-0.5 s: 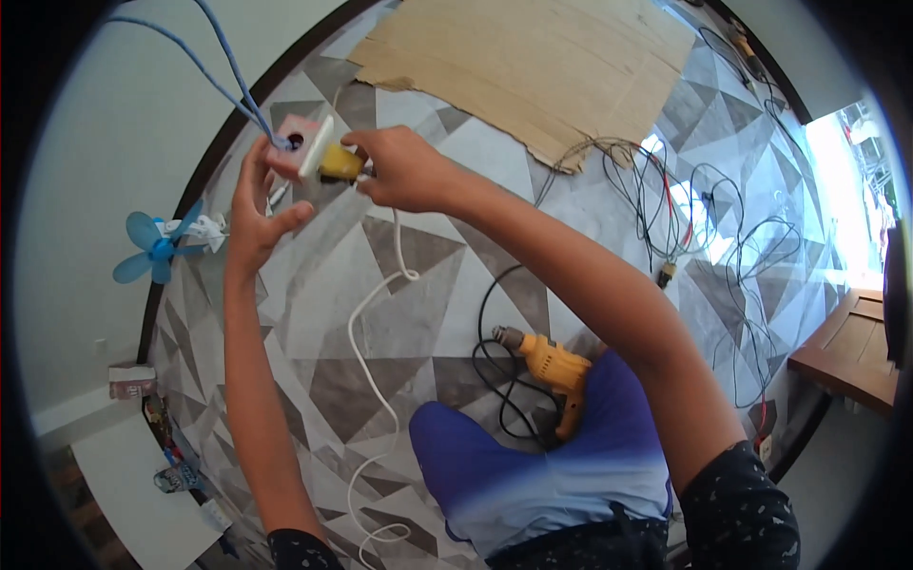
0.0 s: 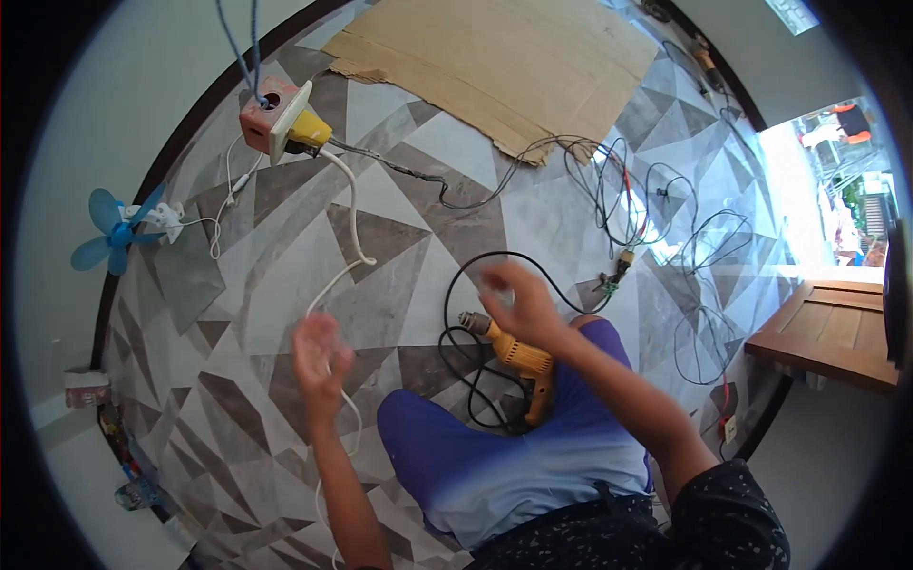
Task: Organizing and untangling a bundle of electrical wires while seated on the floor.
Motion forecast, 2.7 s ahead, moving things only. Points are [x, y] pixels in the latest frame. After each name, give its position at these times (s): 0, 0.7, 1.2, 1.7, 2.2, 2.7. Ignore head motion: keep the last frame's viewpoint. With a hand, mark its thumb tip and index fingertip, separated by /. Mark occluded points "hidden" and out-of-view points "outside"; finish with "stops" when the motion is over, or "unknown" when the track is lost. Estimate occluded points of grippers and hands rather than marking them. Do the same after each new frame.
left hand: [355, 353]/[320, 316] [381, 458]/[366, 449] [421, 515]/[407, 509] outside outside outside
right hand: [495, 308]/[494, 275] [561, 333]/[566, 316] [648, 232]/[648, 216] [504, 394]/[493, 386] outside outside

